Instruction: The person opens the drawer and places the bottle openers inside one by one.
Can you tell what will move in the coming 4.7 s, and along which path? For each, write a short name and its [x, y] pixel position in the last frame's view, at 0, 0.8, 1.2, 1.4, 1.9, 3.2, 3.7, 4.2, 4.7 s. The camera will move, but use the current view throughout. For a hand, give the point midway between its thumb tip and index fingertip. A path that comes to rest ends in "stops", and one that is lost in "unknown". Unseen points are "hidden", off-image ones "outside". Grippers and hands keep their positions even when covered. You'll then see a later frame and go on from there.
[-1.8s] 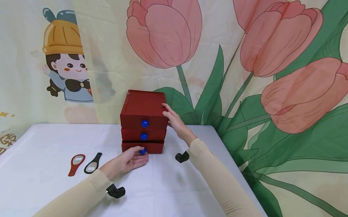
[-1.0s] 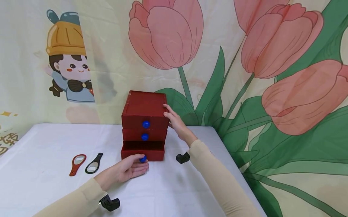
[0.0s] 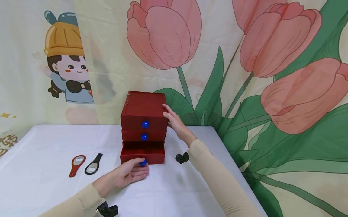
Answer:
red drawer with blue knob: [143, 154] [142, 158] [142, 161] [142, 163] stops
left hand: [143, 162] [142, 167] [142, 170] [142, 173] [142, 174] [117, 175] [102, 158] [94, 149] [96, 156]

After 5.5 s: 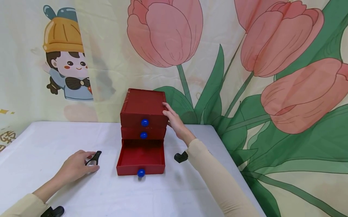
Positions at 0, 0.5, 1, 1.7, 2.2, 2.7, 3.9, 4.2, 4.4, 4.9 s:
black bottle opener: [94, 160] [95, 160] [98, 158] [115, 150] [132, 150] [142, 153] [152, 159] stops
left hand: [94, 161] [95, 162] [97, 160] [116, 153] [132, 153] [142, 157] [151, 162] [150, 162] [148, 160] [128, 151]

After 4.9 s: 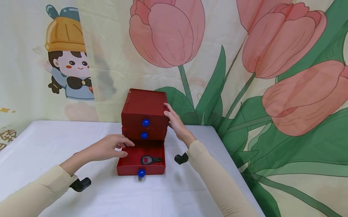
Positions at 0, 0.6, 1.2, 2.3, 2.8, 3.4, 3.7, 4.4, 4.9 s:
red bottle opener: [76, 162] [76, 162] [76, 162] [77, 161] [79, 162] [80, 164] [87, 161] [120, 150] [136, 156]
left hand: [129, 151] [97, 146] [80, 152] [77, 159] [79, 160] [82, 163] [90, 159] [123, 151] [138, 157]

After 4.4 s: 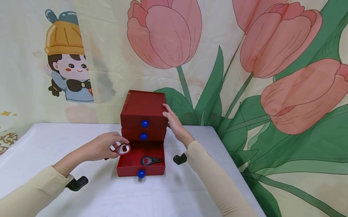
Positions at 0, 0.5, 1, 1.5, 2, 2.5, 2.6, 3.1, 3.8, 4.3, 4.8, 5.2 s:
red bottle opener: [119, 151] [135, 157] [139, 160] stops
left hand: [123, 152] [138, 157] [140, 162] [140, 163] [138, 158] [123, 159] [120, 160] [110, 172] [123, 177] [130, 175] [136, 175] [140, 175]

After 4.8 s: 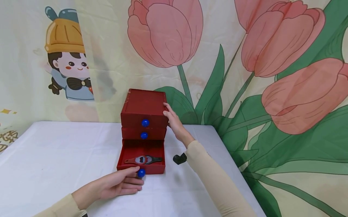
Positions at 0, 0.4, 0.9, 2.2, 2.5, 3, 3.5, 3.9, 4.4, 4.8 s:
red drawer with blue knob: [141, 162] [142, 162] [142, 160] [143, 155] [143, 153] [143, 149] [143, 145] stops
left hand: [136, 174] [140, 174] [141, 171] [142, 161] [142, 159] [142, 155] [143, 151] [143, 149] stops

